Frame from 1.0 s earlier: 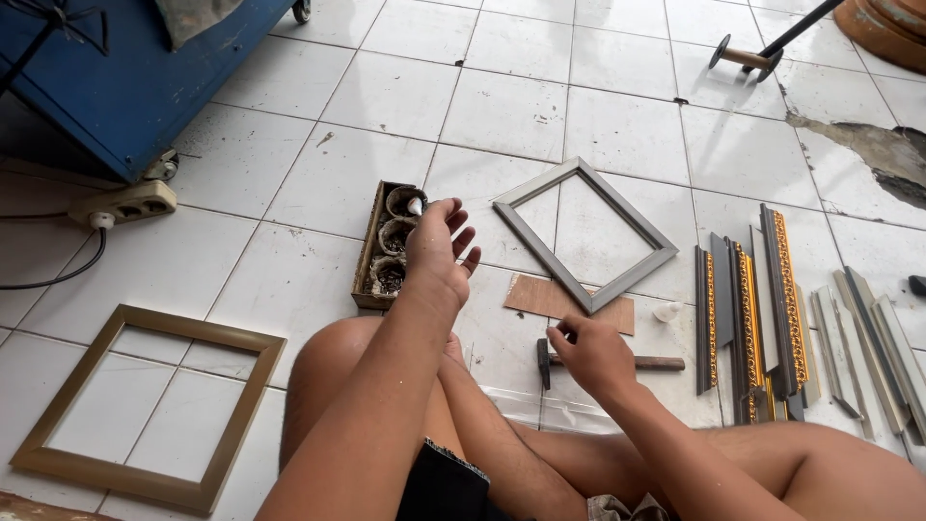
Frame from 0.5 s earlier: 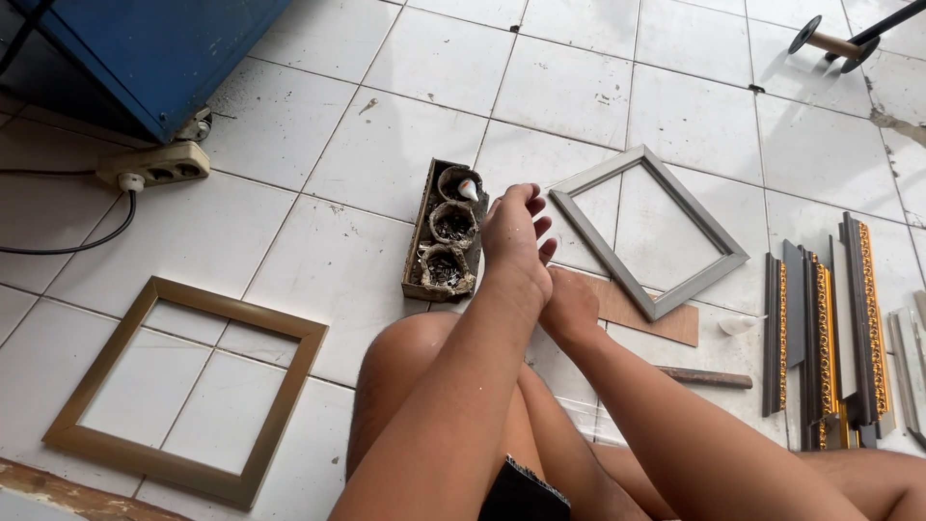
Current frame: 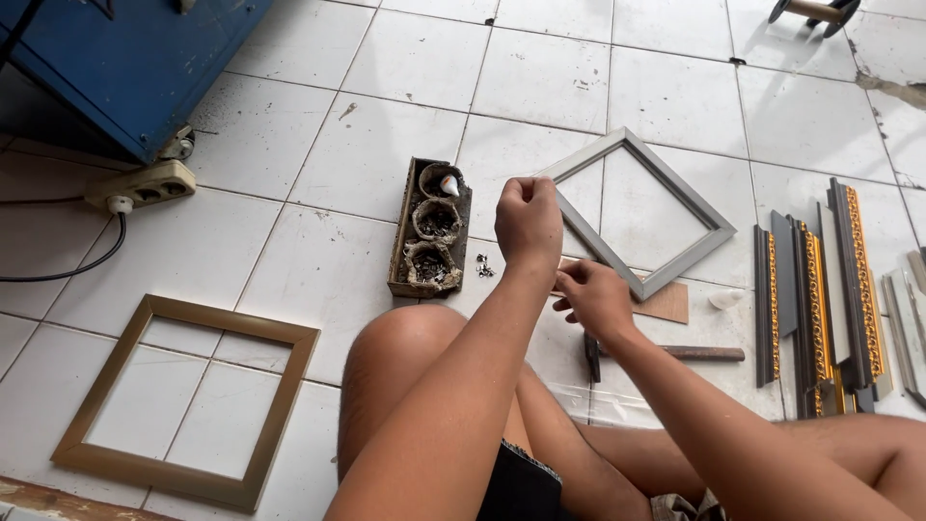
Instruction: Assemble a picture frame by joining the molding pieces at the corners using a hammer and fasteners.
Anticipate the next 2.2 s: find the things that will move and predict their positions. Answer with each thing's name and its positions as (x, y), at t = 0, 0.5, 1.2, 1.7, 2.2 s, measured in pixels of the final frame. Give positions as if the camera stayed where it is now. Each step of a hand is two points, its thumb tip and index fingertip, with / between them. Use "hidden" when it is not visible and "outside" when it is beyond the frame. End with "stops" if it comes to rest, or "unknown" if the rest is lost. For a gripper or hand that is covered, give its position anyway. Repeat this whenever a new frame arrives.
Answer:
small metal fastener: hidden (678, 302) (639, 290) stops
left hand: (546, 183)/(549, 192) (644, 338)/(647, 314) (638, 367)/(639, 330) (631, 369)/(626, 343) (630, 371)/(625, 346)
right hand: (554, 273)/(558, 275) (679, 313)/(677, 297) (652, 295)/(638, 285) (638, 300)/(634, 278) (638, 300)/(636, 276)

